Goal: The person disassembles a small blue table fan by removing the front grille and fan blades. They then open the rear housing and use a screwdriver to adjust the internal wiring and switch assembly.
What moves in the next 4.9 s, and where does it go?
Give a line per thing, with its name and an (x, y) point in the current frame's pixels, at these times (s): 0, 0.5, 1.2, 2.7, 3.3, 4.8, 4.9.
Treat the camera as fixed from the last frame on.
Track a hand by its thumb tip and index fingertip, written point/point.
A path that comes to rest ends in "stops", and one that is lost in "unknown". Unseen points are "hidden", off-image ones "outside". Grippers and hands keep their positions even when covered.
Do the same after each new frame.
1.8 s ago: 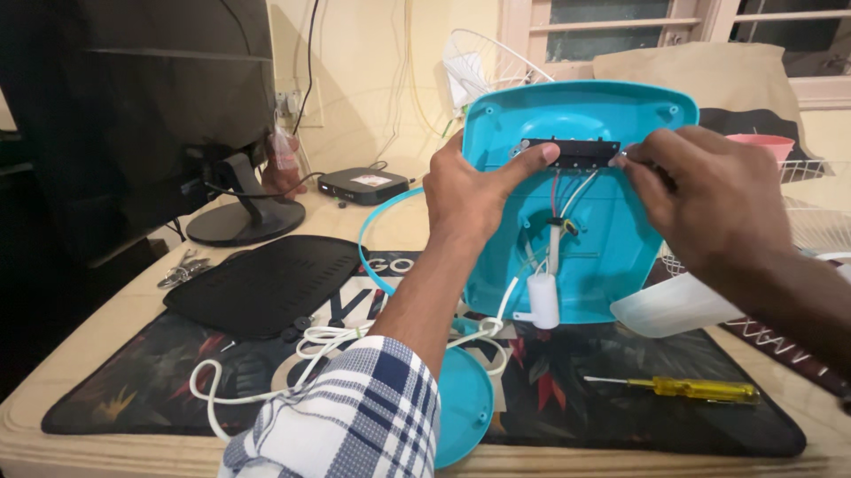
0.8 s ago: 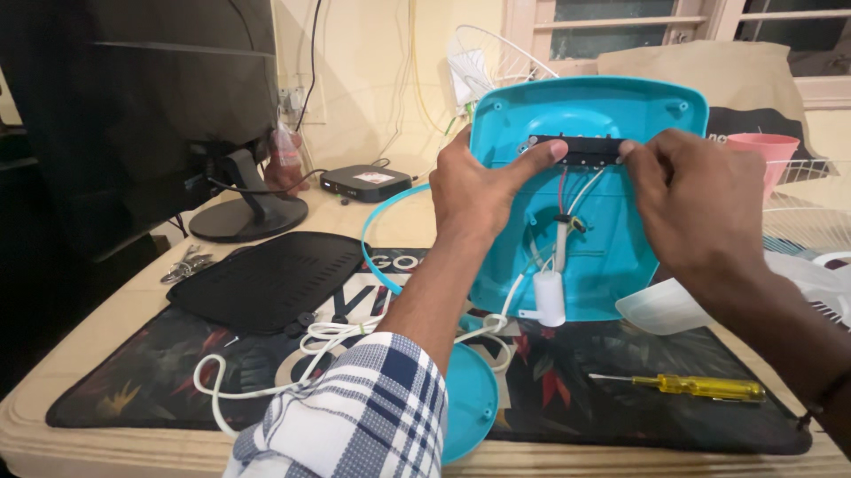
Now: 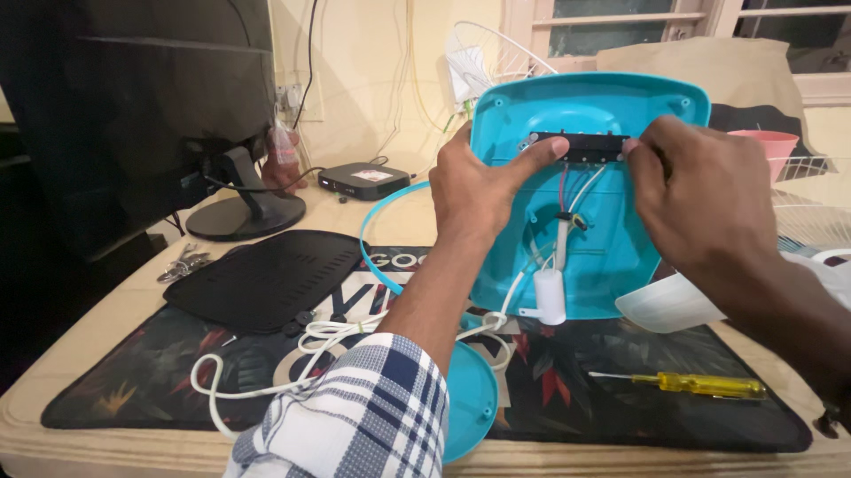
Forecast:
yellow-handled screwdriver: (681, 382) (681, 382) (681, 382) (741, 179) (741, 167) (720, 174) (718, 175)
right hand: (634, 143)/(652, 160) (635, 147)/(636, 179) (730, 363)/(734, 353) (737, 187)/(732, 172) (736, 182)/(735, 153) (699, 185)/(724, 176) (698, 183)/(721, 176)

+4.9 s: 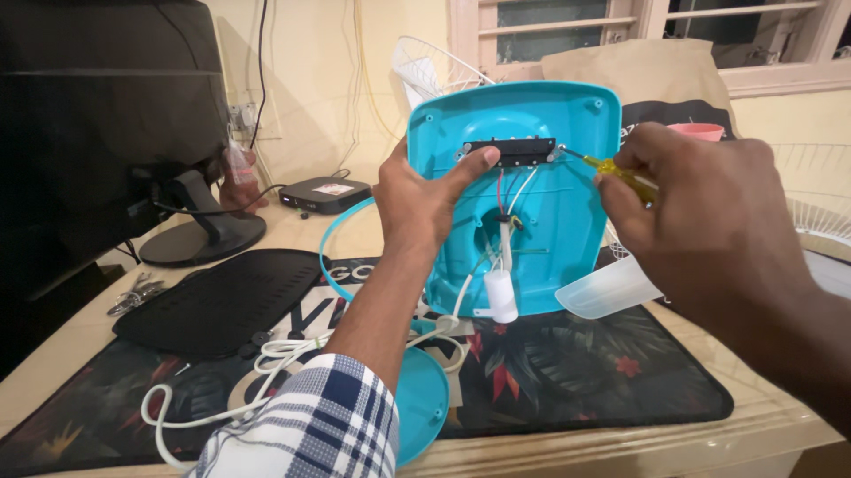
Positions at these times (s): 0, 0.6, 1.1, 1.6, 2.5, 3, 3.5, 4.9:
yellow-handled screwdriver: (621, 174) (609, 184) (609, 178) (604, 169) (617, 174) (608, 164) (610, 168) (608, 160)
right hand: (609, 182)/(630, 174) (616, 185)/(618, 200) (604, 178)/(621, 173) (596, 169)/(612, 177) (608, 180)/(619, 183) (598, 172)/(615, 166) (617, 164)/(617, 190) (607, 158)/(626, 175)

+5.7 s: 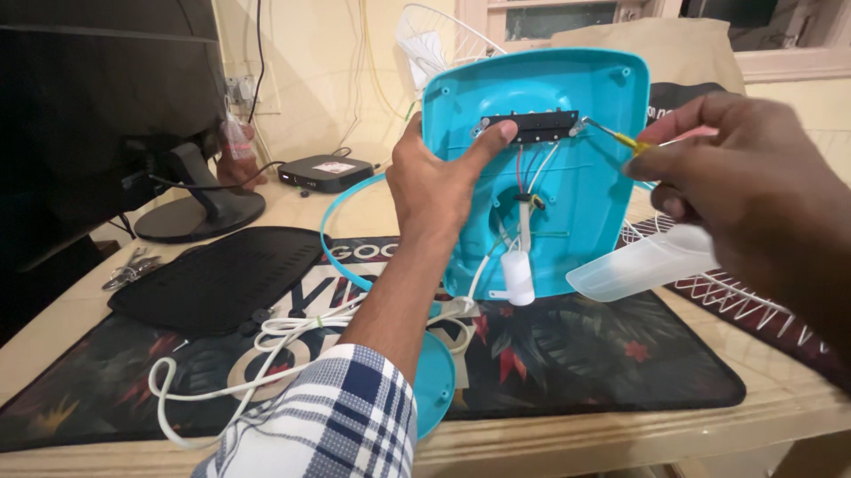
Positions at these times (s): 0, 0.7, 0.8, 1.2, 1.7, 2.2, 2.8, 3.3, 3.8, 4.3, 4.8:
yellow-handled screwdriver: (642, 149) (642, 135) (643, 135) (637, 131) (644, 146) (640, 139) (637, 160) (639, 147) (656, 137) (660, 142) (640, 134)
right hand: (635, 168)/(647, 150) (628, 145)/(638, 137) (631, 142)/(640, 137) (646, 125)/(646, 148) (635, 158)/(660, 146) (626, 143)/(645, 143) (643, 137)/(636, 164) (645, 165)/(650, 159) (646, 156)/(649, 138) (646, 163)/(642, 144) (637, 147)/(644, 134)

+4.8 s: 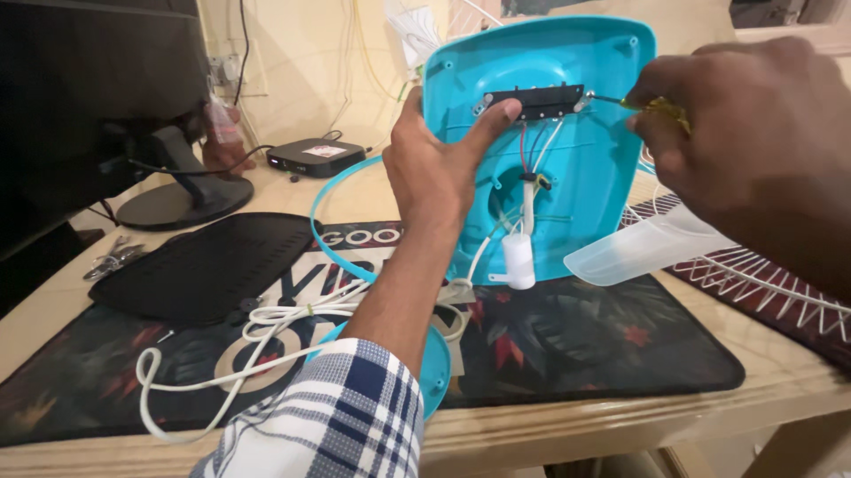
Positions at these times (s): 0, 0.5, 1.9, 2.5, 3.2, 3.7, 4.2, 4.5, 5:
yellow-handled screwdriver: (645, 106) (635, 120) (639, 104) (644, 129) (646, 107) (642, 115) (659, 137) (661, 118) (647, 106)
right hand: (642, 120)/(648, 106) (646, 104)/(646, 125) (632, 98)/(638, 99) (660, 97)/(662, 130) (634, 114)/(655, 110) (643, 102)/(654, 126) (649, 115)/(663, 133) (652, 141)/(658, 118) (637, 107)/(651, 107)

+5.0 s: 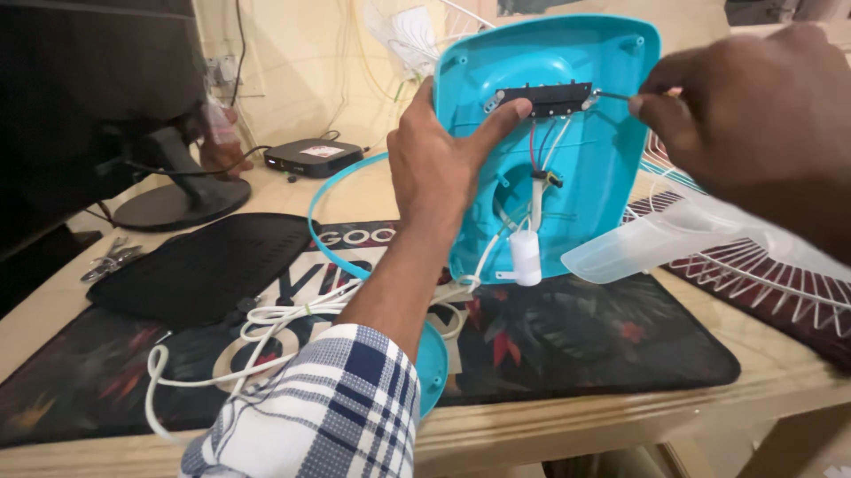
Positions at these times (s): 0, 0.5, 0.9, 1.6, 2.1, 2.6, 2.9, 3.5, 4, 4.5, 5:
yellow-handled screwdriver: (646, 101) (658, 120) (659, 113) (654, 102) (646, 124) (653, 115) (671, 99) (651, 105) (655, 122) (654, 107) (653, 102)
left hand: (530, 108)/(473, 93) (530, 104)/(475, 88) (530, 106)/(476, 94) (530, 106)/(480, 87) (527, 108)/(477, 86) (530, 106)/(479, 88) (533, 107)/(480, 90) (532, 107)/(478, 84) (529, 107)/(485, 86) (522, 96)/(489, 97) (528, 97)/(490, 103)
right hand: (637, 102)/(651, 102) (660, 91)/(636, 127) (664, 124)/(672, 120) (656, 96)/(661, 96) (661, 104)/(627, 136) (655, 122)/(671, 117) (654, 106)/(672, 96) (647, 101)/(665, 106) (663, 97)/(671, 123) (662, 107)/(662, 116) (654, 112)/(677, 128)

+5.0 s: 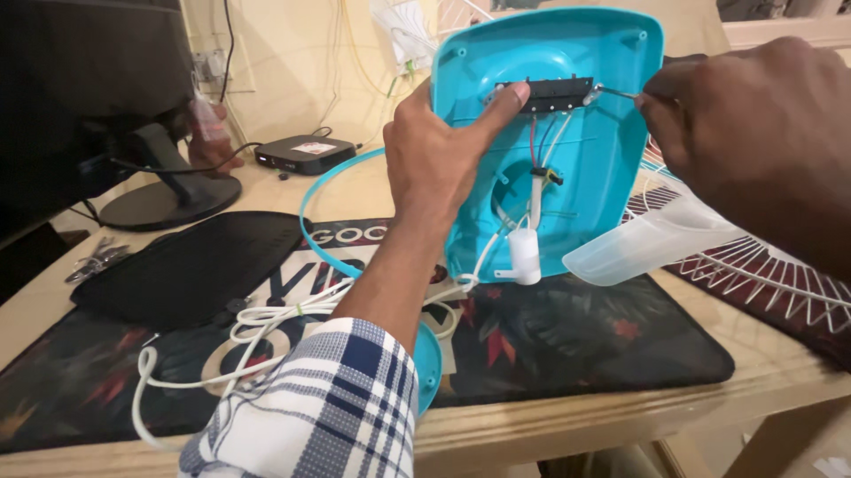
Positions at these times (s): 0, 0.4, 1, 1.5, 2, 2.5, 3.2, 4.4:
yellow-handled screwdriver: (648, 100) (644, 106) (646, 124) (646, 103) (646, 102) (647, 116) (652, 103) (660, 119)
right hand: (648, 109)/(671, 126) (656, 103)/(653, 120) (652, 101)/(622, 134) (650, 115)/(665, 119) (640, 104)/(676, 119) (657, 101)/(654, 119) (655, 106)/(666, 105) (666, 103)/(654, 118)

